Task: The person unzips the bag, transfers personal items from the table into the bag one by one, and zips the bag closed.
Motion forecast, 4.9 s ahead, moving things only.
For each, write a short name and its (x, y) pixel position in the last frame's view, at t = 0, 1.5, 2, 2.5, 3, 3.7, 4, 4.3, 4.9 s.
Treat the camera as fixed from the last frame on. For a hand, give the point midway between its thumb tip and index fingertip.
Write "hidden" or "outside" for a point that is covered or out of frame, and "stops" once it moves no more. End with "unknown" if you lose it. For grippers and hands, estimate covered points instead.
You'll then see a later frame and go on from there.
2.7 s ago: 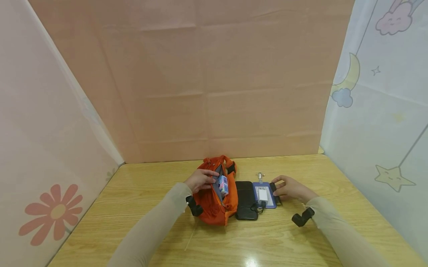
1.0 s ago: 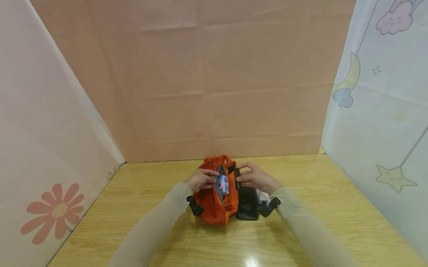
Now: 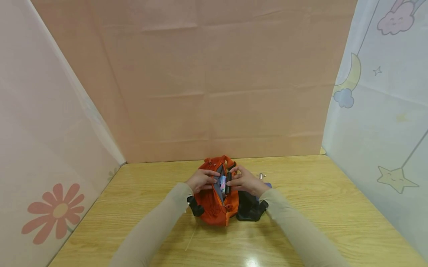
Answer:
black lipstick tube: (229, 183) (228, 186) (228, 186) (229, 189) (229, 191) (226, 194) stops
right hand: (232, 179) (231, 182) (231, 182) (236, 183) (234, 187) (232, 192) stops

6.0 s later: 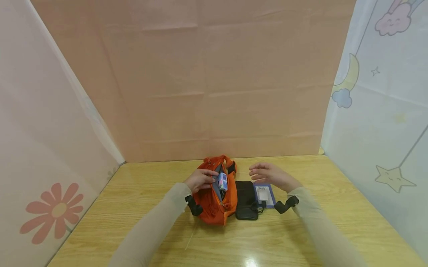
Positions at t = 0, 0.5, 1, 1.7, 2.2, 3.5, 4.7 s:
white charger with black cable: (262, 200) (262, 200) (262, 200) (262, 199) (262, 200) (261, 198) (248, 177)
right hand: (256, 172) (268, 179) (268, 190) (266, 196) (266, 197) (263, 198) (252, 175)

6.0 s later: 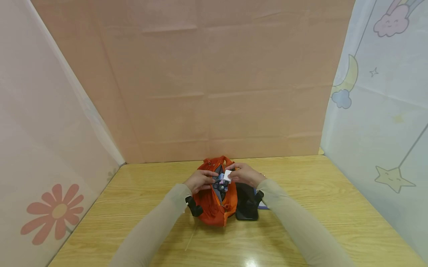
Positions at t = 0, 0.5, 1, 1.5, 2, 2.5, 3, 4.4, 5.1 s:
white charger with black cable: (226, 178) (230, 174) (231, 173) (226, 175) (223, 177) (222, 178) (221, 178) (219, 180) (218, 180)
right hand: (230, 175) (234, 170) (234, 170) (229, 172) (227, 173) (227, 174) (226, 174) (226, 180) (224, 184)

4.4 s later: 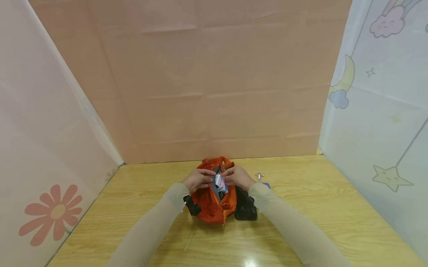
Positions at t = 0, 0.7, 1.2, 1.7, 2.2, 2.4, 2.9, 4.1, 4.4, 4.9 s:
blue ID badge holder: (266, 185) (266, 185) (266, 185) (266, 185) (266, 185) (266, 185) (260, 192) (264, 191) (264, 190) (261, 187)
right hand: (225, 180) (223, 183) (235, 172) (262, 170) (269, 178) (269, 180) (267, 188) (269, 190) (270, 189) (270, 184)

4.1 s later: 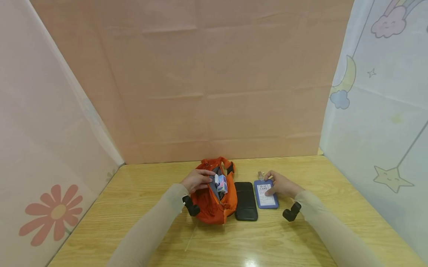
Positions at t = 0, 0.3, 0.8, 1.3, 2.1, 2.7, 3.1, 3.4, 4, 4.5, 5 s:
blue ID badge holder: (266, 194) (266, 194) (264, 192) (256, 186) (239, 184) (231, 184) (229, 184) (228, 184) (226, 185) stops
right hand: (270, 190) (271, 190) (270, 185) (263, 179) (243, 174) (235, 176) (233, 177) (233, 177) (231, 177) stops

